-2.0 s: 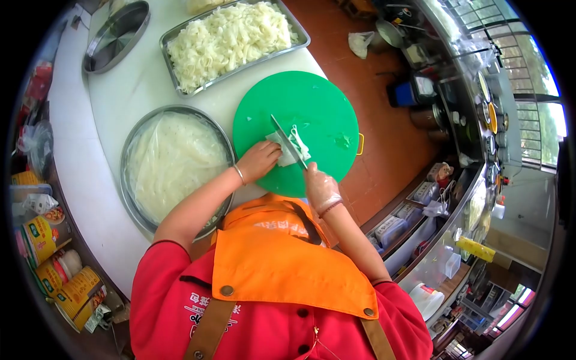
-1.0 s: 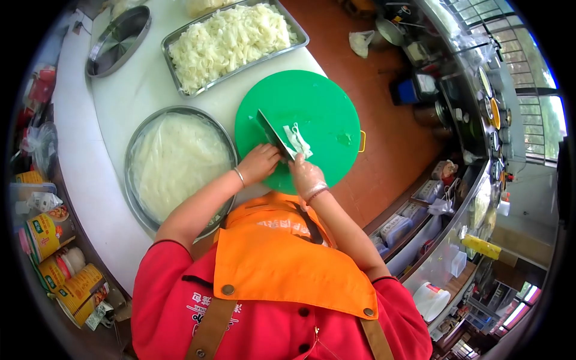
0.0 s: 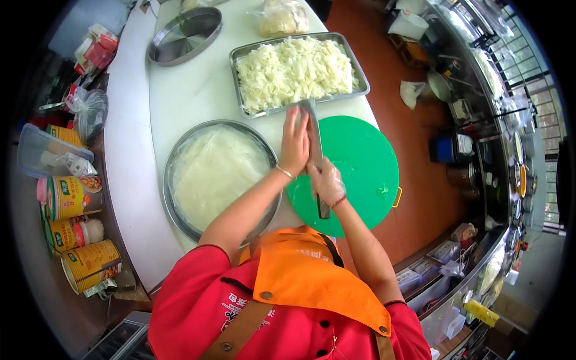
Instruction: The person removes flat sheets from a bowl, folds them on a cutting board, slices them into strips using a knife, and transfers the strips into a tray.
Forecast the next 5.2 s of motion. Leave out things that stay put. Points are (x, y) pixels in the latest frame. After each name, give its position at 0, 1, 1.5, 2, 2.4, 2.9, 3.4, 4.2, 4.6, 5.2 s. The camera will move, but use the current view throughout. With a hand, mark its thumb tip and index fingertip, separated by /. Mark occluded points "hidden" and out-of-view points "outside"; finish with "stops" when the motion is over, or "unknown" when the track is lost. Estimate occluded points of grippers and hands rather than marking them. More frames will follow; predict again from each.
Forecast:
cleaver with black handle: (315, 148) (343, 134) stops
translucent white noodle sheet: (220, 177) (226, 183) (225, 186) (232, 192) (223, 184) (229, 182) stops
left hand: (306, 132)/(308, 113) (196, 177)/(193, 174) (184, 165)/(184, 167) (204, 179)/(204, 180) (181, 155)/(181, 154) (201, 136)/(202, 130) (205, 140)/(207, 135) (215, 137)/(214, 137) (220, 137)/(216, 135) (219, 135)/(218, 135)
right hand: (311, 165)/(317, 164) (356, 153)/(359, 140) (253, 177)/(255, 178) (224, 161)/(222, 157) (239, 156)/(239, 160) (272, 175)/(270, 178) (280, 176)/(277, 181) (277, 180)/(277, 183) stops

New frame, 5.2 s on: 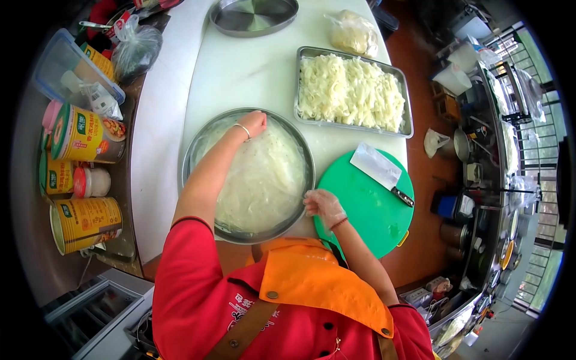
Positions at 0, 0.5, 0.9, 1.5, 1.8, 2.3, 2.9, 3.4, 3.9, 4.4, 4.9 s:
translucent white noodle sheet: (257, 176) (256, 178) (254, 183) (259, 181) (262, 191) (272, 196) (268, 191) (242, 207) (364, 184) (350, 200) (351, 201)
translucent white noodle sheet: hidden hidden hidden hidden hidden hidden hidden (265, 180) (265, 180) (265, 180) (252, 181)
left hand: (264, 126)/(262, 125) (262, 138)/(265, 134) (261, 158)/(262, 155) (229, 156)/(231, 149) (221, 198)/(224, 193) (237, 212)/(236, 208) (230, 197)/(235, 186) (216, 212)/(216, 206) (344, 210)/(346, 206) (345, 200)/(345, 193) (236, 169)/(232, 166)
right hand: (312, 193)/(308, 197) (311, 192)/(308, 195) (284, 167)/(277, 176) (273, 166)/(276, 167) (284, 191)/(289, 196) (287, 183)/(289, 173) (286, 193)/(287, 190) (293, 238)/(289, 228) (425, 226)/(421, 223) (405, 213)/(408, 213) (381, 211)/(383, 209)

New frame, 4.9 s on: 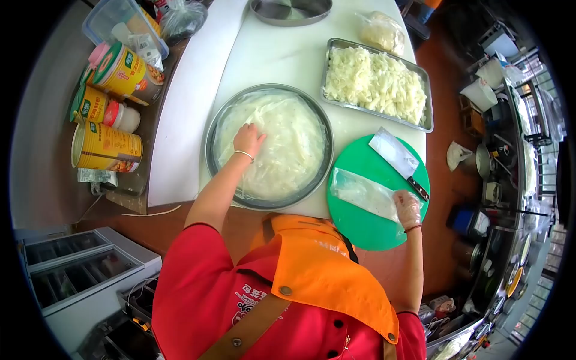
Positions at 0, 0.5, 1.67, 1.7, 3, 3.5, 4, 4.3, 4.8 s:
cleaver with black handle: (397, 158) (397, 158) (397, 158) (397, 158) (397, 158) (397, 158) (400, 159) (413, 198) (420, 223)
translucent white noodle sheet: (367, 195) (370, 208) (370, 208) (370, 208) (370, 208) hidden hidden hidden hidden
translucent white noodle sheet: (273, 147) (272, 145) (281, 156) (282, 157) (402, 190) (382, 200) (371, 198) stops
left hand: (259, 136)/(255, 133) (242, 122)/(239, 123) (258, 164)/(255, 159) (253, 165)/(250, 161) (364, 189)/(362, 184) (364, 180)/(364, 172) (362, 168)/(373, 159) (411, 175)/(419, 172) (430, 203)/(437, 198)
right hand: (395, 195)/(397, 195) (318, 162)/(317, 168) (299, 123)/(293, 114) (300, 123)/(294, 115) (444, 212)/(443, 208) (425, 204)/(428, 200) (420, 189)/(419, 188) (414, 227)/(418, 231) (413, 243)/(414, 249)

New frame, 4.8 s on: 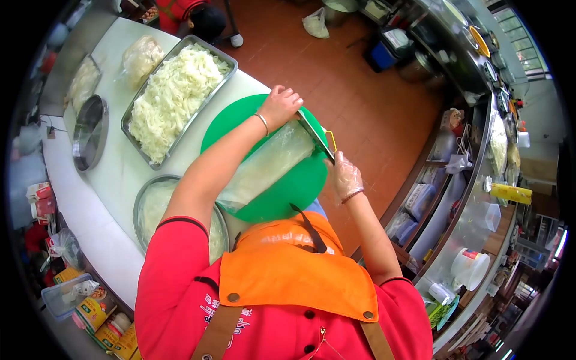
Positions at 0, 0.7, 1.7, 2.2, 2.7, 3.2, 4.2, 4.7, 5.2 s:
cleaver with black handle: (316, 136) (310, 142) (299, 146) (294, 155) (290, 159) (285, 158) (276, 171) (269, 165) (261, 166)
left hand: (299, 115)/(297, 105) (289, 126)/(287, 115) (275, 135)/(272, 125) (270, 138)/(268, 129) (265, 145)/(259, 135) (263, 151)/(256, 141) (253, 162)/(245, 153) (249, 159)/(240, 148) (241, 162)/(231, 153)
right hand: (326, 163)/(337, 162) (321, 169)/(332, 167) (314, 171)/(327, 169) (307, 177)/(319, 174) (304, 185)/(318, 180) (301, 186)/(315, 182) (289, 194)/(303, 189) (281, 189)/(295, 186) (274, 192)/(289, 186)

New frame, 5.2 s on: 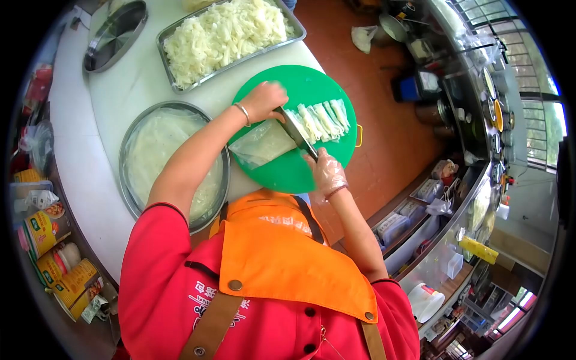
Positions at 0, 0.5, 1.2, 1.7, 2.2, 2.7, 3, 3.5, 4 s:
cleaver with black handle: (296, 131) (291, 135) (282, 145) (277, 142) (272, 139) (271, 144) (265, 148) (263, 154) (263, 134)
left hand: (281, 119)/(277, 105) (275, 122)/(272, 109) (266, 133)/(261, 117) (261, 129)/(256, 113) (256, 131)/(249, 115) (252, 137)/(244, 121) (249, 143)/(242, 128) (245, 148)/(236, 133) (219, 127)/(205, 114)
right hand: (306, 159)/(320, 159) (303, 161)/(318, 161) (293, 168)/(308, 168) (286, 163)/(302, 162) (283, 163)/(298, 161) (283, 169)/(299, 167) (277, 168)/(292, 168) (276, 177)/(292, 175) (291, 171)/(303, 172)

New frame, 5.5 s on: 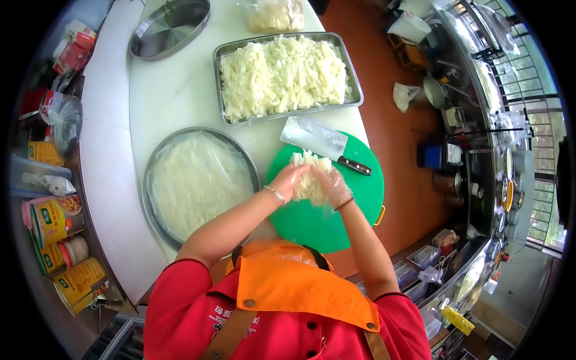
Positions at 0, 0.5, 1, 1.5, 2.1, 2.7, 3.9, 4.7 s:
large bunch of white noodle strips: (310, 178) (283, 56) hidden hidden hidden hidden hidden hidden
left hand: (307, 166)/(310, 165) (282, 61)/(268, 55) (201, 128)/(198, 118) (176, 147)/(175, 142) (186, 139)/(182, 137) (191, 136)/(189, 137) (204, 140)/(203, 138) (211, 142)/(209, 140)
right hand: (310, 176)/(313, 162) (293, 54)/(307, 47) (335, 110)/(335, 111) (315, 182)/(316, 184) (287, 196)/(290, 199) (284, 204)/(286, 205) (288, 214)/(290, 214) (287, 213)/(287, 214)

